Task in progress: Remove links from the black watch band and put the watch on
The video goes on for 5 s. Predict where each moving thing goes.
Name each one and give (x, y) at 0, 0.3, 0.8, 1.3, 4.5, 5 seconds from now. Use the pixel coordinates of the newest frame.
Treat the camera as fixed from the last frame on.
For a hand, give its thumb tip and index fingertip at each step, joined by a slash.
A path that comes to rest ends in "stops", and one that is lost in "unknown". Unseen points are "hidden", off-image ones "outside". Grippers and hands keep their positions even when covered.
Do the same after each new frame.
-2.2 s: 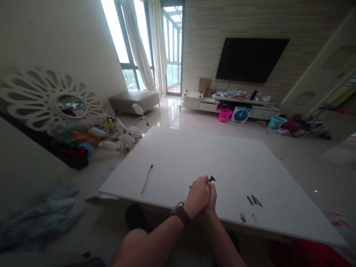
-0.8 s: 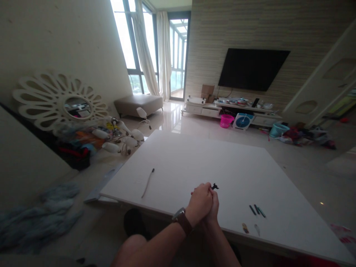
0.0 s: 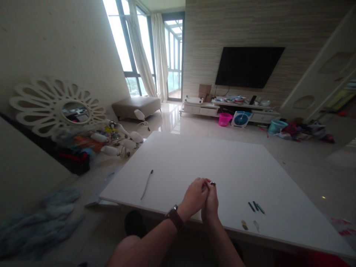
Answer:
black razor handle: (206, 191) (204, 193) (210, 197) (213, 194) (267, 208) (216, 189)
clear plastic cartridge case: hidden hidden hidden hidden (211, 194) (200, 189)
left hand: (207, 186)/(210, 187) (199, 187)/(199, 186) (142, 180)/(141, 176) (146, 177)/(142, 175) (214, 202)/(215, 189) (208, 194)/(202, 186)

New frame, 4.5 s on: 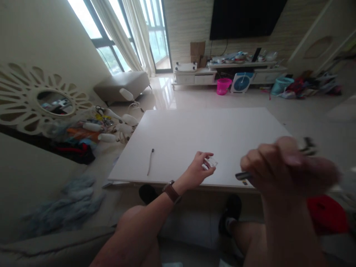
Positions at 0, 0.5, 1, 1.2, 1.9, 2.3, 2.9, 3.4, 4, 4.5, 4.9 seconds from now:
black razor handle: (273, 165) (217, 157) (216, 158) (210, 147) (200, 154) (208, 154) (202, 146) (197, 150) (198, 146) (197, 150) (195, 146)
clear plastic cartridge case: (211, 162) (200, 159) (199, 153) (195, 146) (195, 152) (194, 153) (200, 151) (202, 155) (202, 151) (203, 156) (202, 152)
left hand: (214, 168)/(214, 157) (208, 162)/(201, 156) (203, 153)/(199, 149) (197, 145)/(196, 142) (195, 153)/(197, 148) (196, 154)/(198, 150) (201, 148)/(205, 146) (201, 150)/(204, 153) (201, 145)/(204, 151) (201, 150)/(204, 156) (198, 147)/(199, 155)
right hand: (287, 148)/(261, 158) (217, 160)/(213, 158) (215, 162)/(210, 158) (208, 149)/(205, 149) (201, 151)/(198, 157) (209, 150)/(207, 157) (206, 140)/(204, 141) (206, 151)/(206, 149) (204, 148)/(204, 145) (206, 152)/(204, 152) (203, 151)/(201, 150)

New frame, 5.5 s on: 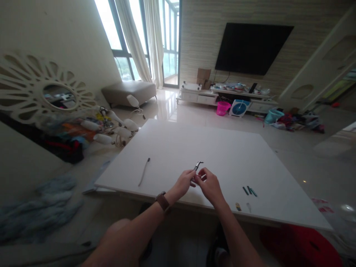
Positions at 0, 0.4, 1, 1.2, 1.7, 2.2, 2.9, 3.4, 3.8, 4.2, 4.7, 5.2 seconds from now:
black razor handle: (195, 170) (199, 166) (197, 168) (184, 161) (159, 166) (164, 172) stops
clear plastic cartridge case: (197, 177) (201, 175) (200, 179) (200, 176) (199, 178) (198, 181) (200, 179) (197, 177) (188, 172) (193, 175) (199, 180) (201, 180)
green razor blade cartridge: (246, 191) (246, 191) (246, 191) (246, 191) (246, 191) (246, 191) (246, 191) (246, 191) (246, 191) (233, 185) (217, 177) (203, 176)
left hand: (197, 171)/(197, 179) (200, 167)/(199, 175) (198, 170)/(198, 177) (185, 163)/(186, 168) (158, 168)/(158, 169) (161, 173)/(163, 173) (200, 173)/(199, 175) (197, 177)/(195, 172) (190, 173)/(190, 169) (195, 175)/(194, 171) (198, 183)/(200, 176) (202, 184)/(202, 176)
right hand: (195, 175)/(198, 177) (198, 173)/(200, 176) (195, 181)/(197, 172) (197, 180)/(199, 170) (195, 182)/(197, 172) (195, 185)/(196, 175) (197, 184)/(197, 175) (196, 183)/(197, 171) (208, 181)/(208, 173) (243, 197)/(240, 194) (216, 179)/(215, 179) (203, 178)/(201, 178)

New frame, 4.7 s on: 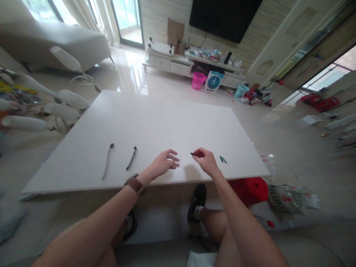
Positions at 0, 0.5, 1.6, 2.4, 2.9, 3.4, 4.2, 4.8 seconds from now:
green razor blade cartridge: (195, 154) (181, 156) (176, 155) (178, 157) (178, 157) (175, 154) (178, 152) (178, 152)
green razor blade cartridge: (221, 159) (221, 159) (221, 159) (221, 159) (219, 159) (216, 159) (201, 157) (179, 155)
left hand: (176, 163)/(178, 156) (180, 164)/(180, 156) (177, 157)/(176, 152) (178, 154)/(176, 154) (179, 154)/(177, 155) (177, 151)/(174, 153) (176, 152)/(175, 151) (176, 158)/(178, 149)
right hand: (194, 156)/(193, 156) (181, 158)/(179, 158) (179, 154)/(177, 154) (184, 153)/(182, 154) (214, 159)/(215, 156) (214, 164)/(215, 162) (201, 160)/(198, 154) (182, 156)/(183, 156)

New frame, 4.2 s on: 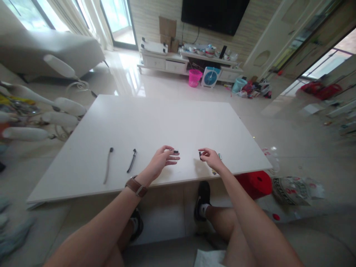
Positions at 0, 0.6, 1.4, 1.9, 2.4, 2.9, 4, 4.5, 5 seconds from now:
green razor blade cartridge: (200, 155) (177, 155) (178, 156) (178, 159) (175, 154) (175, 155) stops
green razor blade cartridge: (220, 156) (220, 156) (220, 156) (216, 157) (214, 158) (198, 157) (174, 159) (178, 164) (175, 163)
left hand: (174, 152)/(174, 151) (175, 157)/(177, 149) (180, 155)/(179, 151) (178, 159)/(179, 153) (174, 154)/(178, 148) (174, 155)/(178, 149) (177, 157)/(178, 149) (179, 161)/(179, 151) (178, 164)/(179, 152)
right hand: (201, 157)/(198, 152) (180, 155)/(181, 155) (187, 152)/(185, 150) (215, 154)/(214, 151) (215, 160)/(214, 160) (200, 159)/(198, 156) (181, 157)/(177, 157) (184, 154)/(181, 152) (181, 153)/(176, 151)

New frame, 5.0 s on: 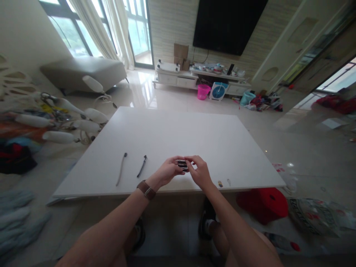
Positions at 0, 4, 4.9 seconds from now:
left hand: (184, 171)/(186, 161) (180, 181)/(176, 177) (168, 179)/(171, 176)
right hand: (188, 162)/(183, 159) (155, 211)/(149, 196) (160, 197)/(151, 195)

